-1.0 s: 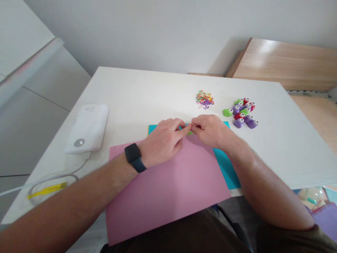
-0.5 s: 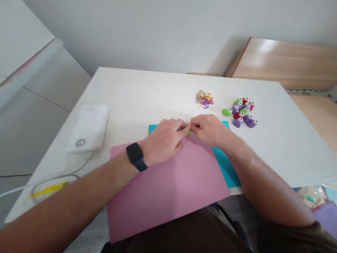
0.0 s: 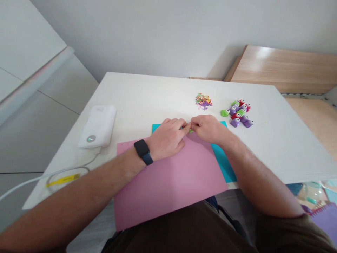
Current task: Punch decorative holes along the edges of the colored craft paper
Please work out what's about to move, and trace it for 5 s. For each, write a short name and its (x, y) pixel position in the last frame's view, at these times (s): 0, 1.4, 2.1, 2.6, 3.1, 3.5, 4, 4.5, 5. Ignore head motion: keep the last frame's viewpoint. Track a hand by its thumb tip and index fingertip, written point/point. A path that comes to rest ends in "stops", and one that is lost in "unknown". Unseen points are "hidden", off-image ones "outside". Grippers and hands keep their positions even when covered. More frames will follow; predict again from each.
left hand: (182, 138)/(191, 129) (184, 138)/(191, 128) (184, 138)/(191, 128) (183, 135)/(185, 123) (181, 134)/(183, 127) (180, 135)/(182, 128) (180, 134)/(181, 130) (179, 133)/(178, 135) (179, 133)/(178, 135)
right hand: (194, 126)/(194, 132) (193, 125)/(192, 130) (194, 125)/(193, 131) (192, 122)/(198, 129) (189, 129)/(189, 127) (194, 128)/(192, 124) (194, 129)/(191, 126) stops

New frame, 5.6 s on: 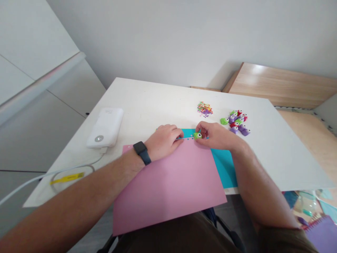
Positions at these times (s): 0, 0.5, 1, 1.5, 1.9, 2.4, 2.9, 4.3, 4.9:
right hand: (199, 140)/(197, 134) (195, 143)/(194, 135) (190, 141)/(193, 127) (201, 122)/(204, 117) (208, 114)/(207, 118) (206, 115)/(204, 119) (204, 115)/(203, 124) (194, 129)/(199, 136) (195, 127)/(200, 135)

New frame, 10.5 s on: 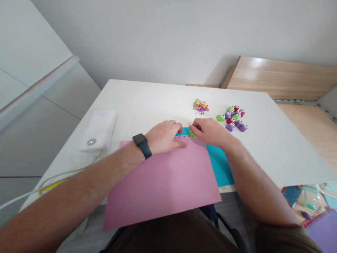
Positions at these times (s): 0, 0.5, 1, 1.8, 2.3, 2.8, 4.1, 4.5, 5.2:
left hand: (186, 144)/(180, 135) (185, 145)/(179, 136) (182, 136)/(178, 137) (182, 136)/(178, 137) (182, 136)/(178, 137) (182, 134)/(180, 133) (185, 133)/(195, 128) (185, 135)/(199, 129) (185, 136)/(197, 131)

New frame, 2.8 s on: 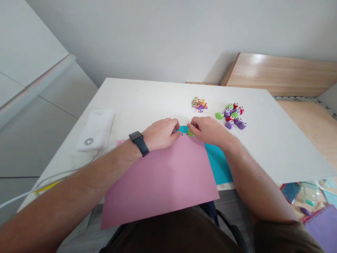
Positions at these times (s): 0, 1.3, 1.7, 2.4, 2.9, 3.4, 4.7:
left hand: (180, 132)/(178, 131) (183, 132)/(193, 126) (183, 134)/(197, 127) (183, 135)/(196, 129) (182, 137)/(196, 129) (182, 138)/(195, 130) (185, 137)/(190, 125)
right hand: (190, 125)/(193, 129) (192, 127)/(193, 128) (193, 128)/(194, 128) (192, 129)/(194, 130) (192, 128)/(193, 130) (192, 128)/(194, 130) (193, 133)/(192, 129)

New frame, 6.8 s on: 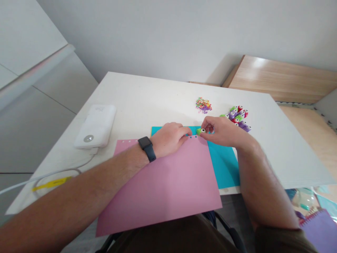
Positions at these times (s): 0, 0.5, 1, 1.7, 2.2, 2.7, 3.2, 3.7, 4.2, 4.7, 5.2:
green monster hole punch: (201, 131) (204, 130) (203, 128) (203, 128) (203, 128) (203, 128) (203, 128) (203, 128) (203, 128) (203, 127) (195, 128)
right hand: (203, 134)/(204, 131) (205, 131)/(205, 127) (197, 134)/(198, 133) (199, 128)/(198, 130) (196, 130)/(197, 126) (197, 125)/(197, 126) (200, 115)/(196, 117) (206, 108)/(203, 112) (206, 112)/(205, 119) (205, 128)/(204, 126) (199, 128)/(196, 127)

